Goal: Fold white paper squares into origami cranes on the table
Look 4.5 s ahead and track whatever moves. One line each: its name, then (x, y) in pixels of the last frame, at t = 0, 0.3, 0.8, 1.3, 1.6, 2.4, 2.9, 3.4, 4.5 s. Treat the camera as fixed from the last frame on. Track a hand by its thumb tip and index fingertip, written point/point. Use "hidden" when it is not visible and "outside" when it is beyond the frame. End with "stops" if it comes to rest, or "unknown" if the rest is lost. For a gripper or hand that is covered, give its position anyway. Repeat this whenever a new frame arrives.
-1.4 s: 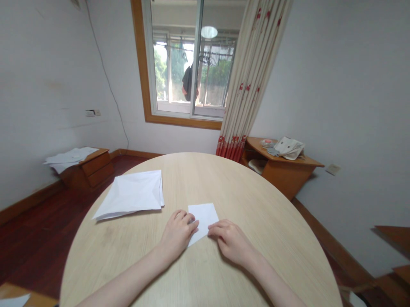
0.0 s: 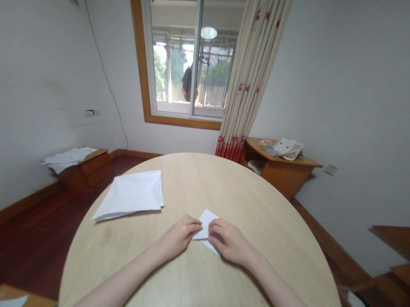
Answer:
left hand: (196, 230)/(206, 231) (198, 230)/(205, 231) (199, 233)/(204, 231) (201, 231)/(201, 228) (202, 234)/(201, 228) (197, 236)/(202, 230) (198, 238)/(200, 226) (194, 227)/(188, 227) (188, 229)/(195, 219)
right hand: (211, 237)/(208, 240) (210, 232)/(208, 237) (209, 230)/(208, 233) (209, 229)/(209, 230) (209, 230)/(210, 231) (214, 230)/(208, 230) (210, 234)/(199, 234) (209, 240)/(200, 235) (208, 233)/(200, 231)

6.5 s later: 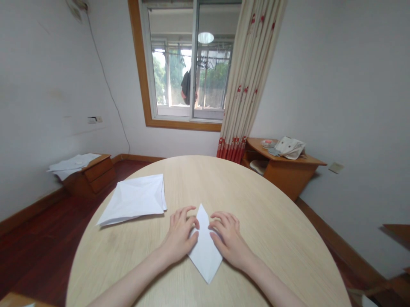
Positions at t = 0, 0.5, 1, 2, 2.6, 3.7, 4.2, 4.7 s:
left hand: (194, 232)/(198, 230) (194, 237)/(201, 235) (203, 276)/(202, 236) (204, 252)/(201, 236) (209, 270)/(206, 224) (210, 268)/(208, 222) (211, 269)/(204, 229) (208, 264)/(204, 229)
right hand: (214, 232)/(209, 231) (214, 241)/(204, 241) (212, 275)/(203, 237) (212, 269)/(205, 236) (214, 248)/(205, 240) (221, 222)/(219, 210) (221, 225)/(213, 224) (214, 237)/(209, 230)

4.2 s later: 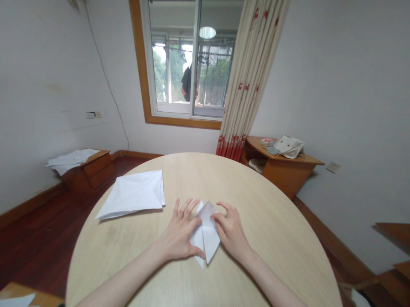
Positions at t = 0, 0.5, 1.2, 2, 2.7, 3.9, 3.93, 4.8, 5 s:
folded white origami paper: (206, 234) (203, 234) (203, 234) (203, 234) (203, 234) (205, 229) (205, 229) (206, 222) (206, 224)
left hand: (207, 262)/(202, 224) (205, 257)/(201, 224) (206, 251)/(201, 224) (207, 252)/(196, 225) (206, 253)/(197, 224) (196, 239)/(206, 222) (196, 239)/(206, 223) (191, 228)/(198, 230) (189, 227)/(197, 231)
right hand: (218, 220)/(211, 219) (211, 232)/(206, 225) (211, 233)/(204, 226) (208, 234)/(208, 227) (204, 238)/(209, 229) (221, 229)/(205, 222) (220, 229)/(206, 222) (223, 231)/(217, 228) (218, 231)/(217, 229)

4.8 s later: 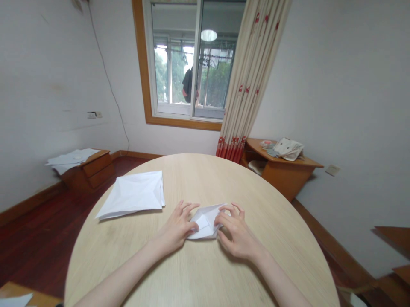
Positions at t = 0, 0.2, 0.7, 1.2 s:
left hand: (191, 229)/(197, 231) (188, 228)/(196, 232) (203, 242)/(197, 231) (199, 233)/(199, 229)
right hand: (222, 232)/(216, 229) (217, 232)/(216, 230) (213, 231)/(215, 232) (213, 227)/(210, 219)

